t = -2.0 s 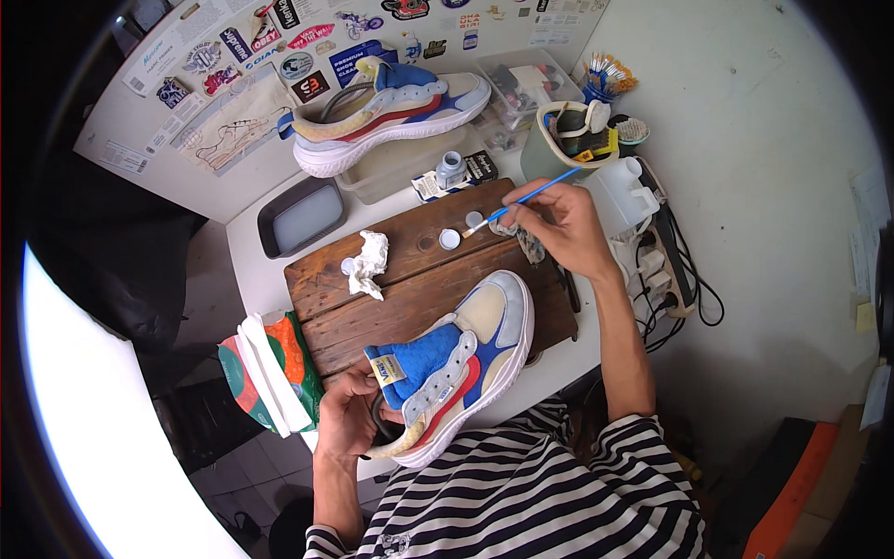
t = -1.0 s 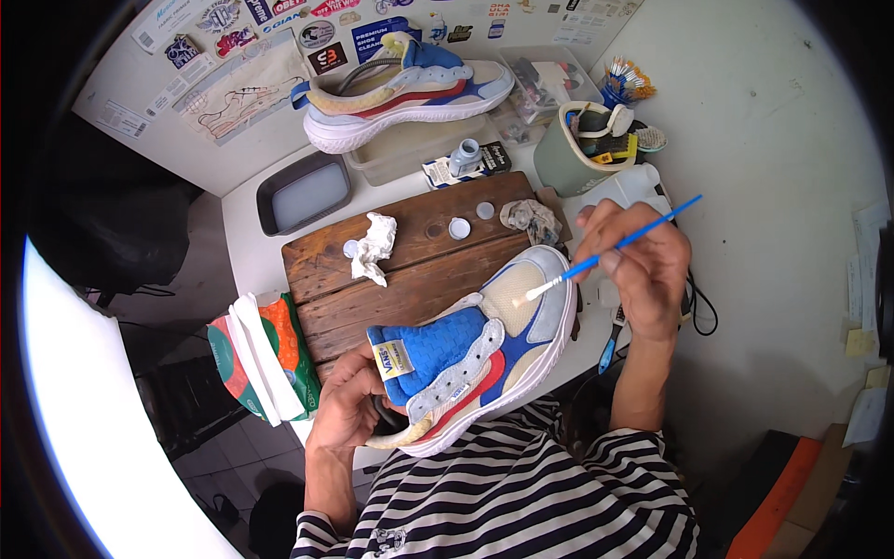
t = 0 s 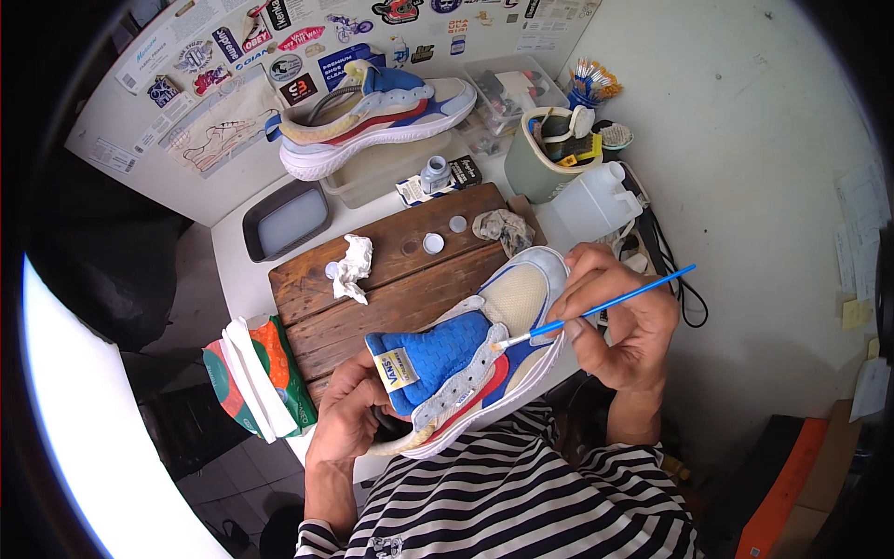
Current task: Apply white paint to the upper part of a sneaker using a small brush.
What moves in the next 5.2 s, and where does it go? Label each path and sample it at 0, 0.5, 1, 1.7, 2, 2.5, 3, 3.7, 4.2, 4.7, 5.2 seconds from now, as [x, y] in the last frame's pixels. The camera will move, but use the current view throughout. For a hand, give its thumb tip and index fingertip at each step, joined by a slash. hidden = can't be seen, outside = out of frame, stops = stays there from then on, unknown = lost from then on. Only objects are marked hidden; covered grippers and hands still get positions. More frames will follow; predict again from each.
blue, red and cream sneaker: [471, 358] [470, 356] [468, 356] [457, 356] [424, 360] [429, 363] [447, 357] [454, 356] stops
small blue paintbrush: [595, 307] [589, 301] [583, 332] [595, 278] [500, 206] [474, 211] [570, 276] [569, 306] [582, 301] [582, 312] [576, 339]
left hand: [380, 396]/[401, 354] [385, 389]/[401, 349] [382, 389]/[398, 349] [369, 391]/[386, 354] [345, 400]/[362, 362] [358, 400]/[375, 366] [362, 398]/[380, 359] [368, 398]/[382, 357] [370, 397]/[387, 357] stops
right hand: [565, 327]/[569, 314] [557, 330]/[559, 318] [558, 340]/[561, 332] [563, 287]/[568, 276] [485, 217]/[488, 209] [465, 221]/[466, 215] [564, 282]/[559, 271] [552, 317]/[551, 308] [558, 313]/[561, 302] [554, 326]/[556, 317] [550, 346]/[554, 336]

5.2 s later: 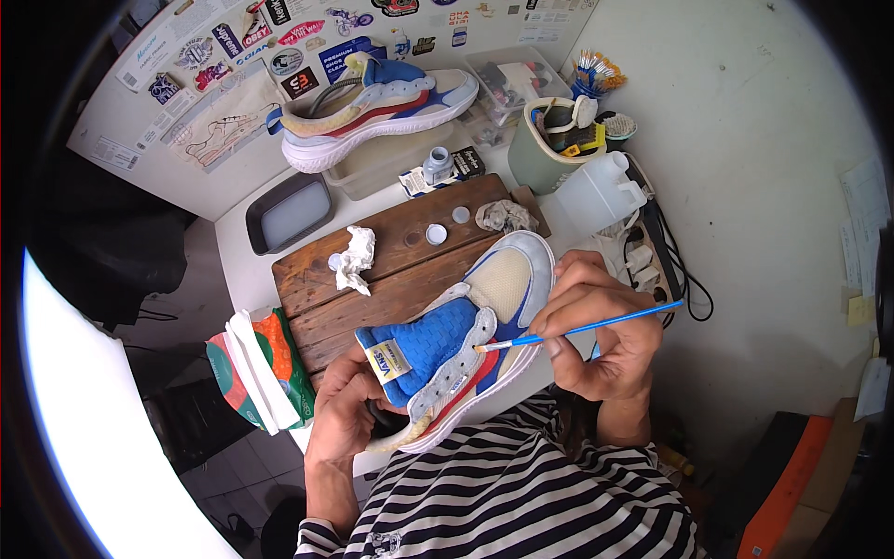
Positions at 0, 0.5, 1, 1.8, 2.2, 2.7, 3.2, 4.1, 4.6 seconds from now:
blue, red and cream sneaker: [460, 347] [463, 346] [462, 347] [430, 362] [430, 359] [431, 358] [443, 349] stops
small blue paintbrush: [580, 328] [597, 309] [586, 303] [483, 196] [471, 201] [475, 201] [554, 268] [549, 286] [558, 269]
left hand: [375, 387]/[392, 343] [374, 386]/[390, 343] [376, 390]/[392, 349] [359, 403]/[374, 369] [360, 401]/[374, 366] [362, 398]/[377, 361] [365, 391]/[380, 351] [372, 397]/[389, 355] [373, 395]/[390, 353]
right hand: [554, 335]/[558, 325] [565, 321]/[570, 312] [556, 320]/[561, 311] [473, 211]/[472, 203] [463, 213]/[462, 206] [470, 213]/[469, 208] [544, 282]/[538, 273] [532, 298]/[531, 290] [539, 287]/[538, 279]

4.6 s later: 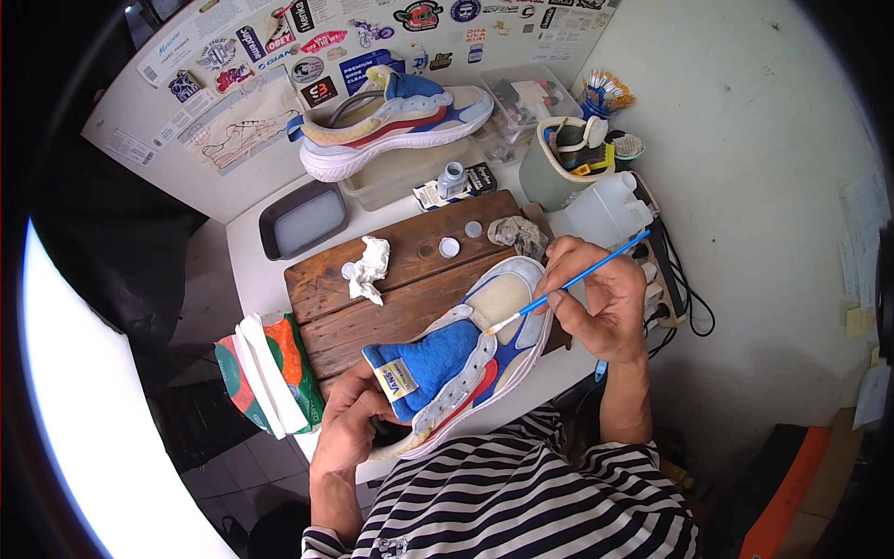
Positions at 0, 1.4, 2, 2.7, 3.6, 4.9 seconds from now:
small blue paintbrush: [568, 284] [528, 214] [484, 210] [563, 290] [564, 298] [562, 277]
right hand: [550, 301]/[549, 293] [515, 227]/[514, 220] [478, 225]/[479, 219] [551, 305]/[546, 296] [552, 308]/[549, 299] [547, 295]/[543, 287]

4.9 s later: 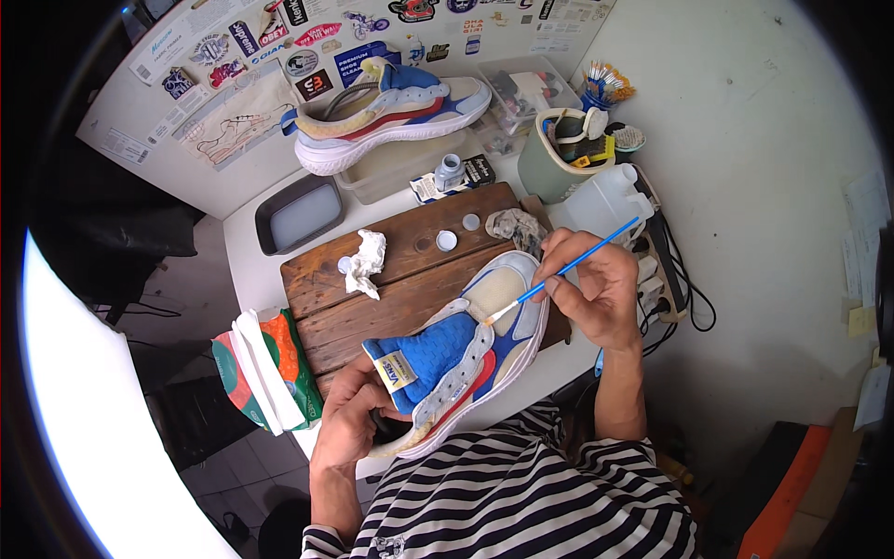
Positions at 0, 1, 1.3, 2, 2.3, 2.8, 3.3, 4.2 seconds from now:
blue, red and cream sneaker: [460, 359] [459, 356] [461, 357] [459, 353] [457, 350] [445, 345] [438, 345] [446, 333]
small blue paintbrush: [562, 271] [556, 299] [556, 302] [571, 298] [575, 296] [590, 262] [595, 281] [534, 223]
left hand: [383, 398]/[402, 357] [386, 393]/[405, 356] [388, 396]/[407, 356] [383, 389]/[401, 353] [382, 387]/[398, 347] [375, 388]/[399, 353] [395, 407]/[403, 367] [427, 369]/[392, 348]
right hand: [547, 290]/[542, 281] [542, 310]/[540, 303] [542, 312]/[539, 307] [549, 312]/[551, 304] [555, 307]/[557, 297] [591, 270]/[589, 253] [597, 284]/[595, 272] [521, 232]/[518, 221]

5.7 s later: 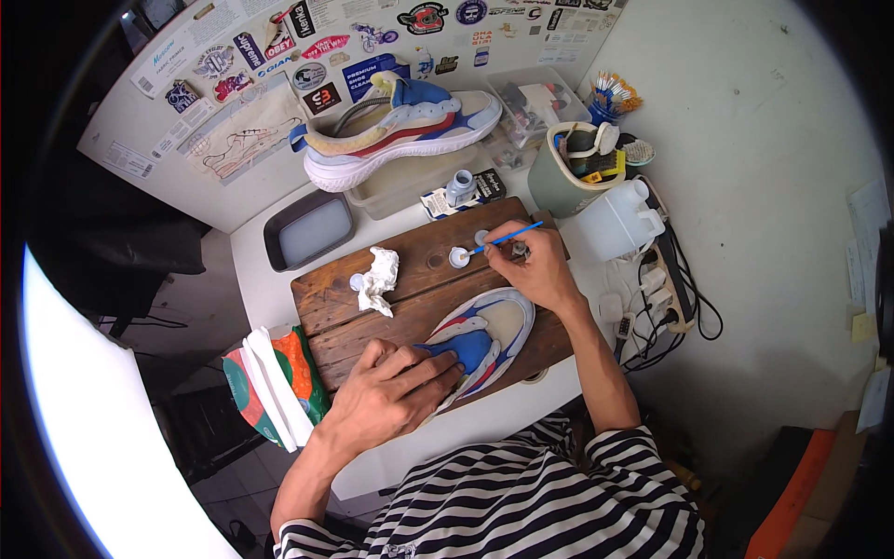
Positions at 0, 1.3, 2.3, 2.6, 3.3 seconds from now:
blue, red and cream sneaker: [461, 352] [447, 360] [441, 359] [442, 364] [463, 347]
small blue paintbrush: [501, 240] [560, 286] [542, 265] [566, 271] [612, 362]
left hand: [436, 397]/[454, 373] [396, 321]/[414, 330] [451, 359]/[422, 314] [452, 371]/[419, 315] [471, 377]/[426, 307]
right hand: [491, 249]/[492, 241] [571, 293]/[565, 281] [552, 271]/[546, 259] [576, 280]/[572, 267] [609, 367]/[612, 359]

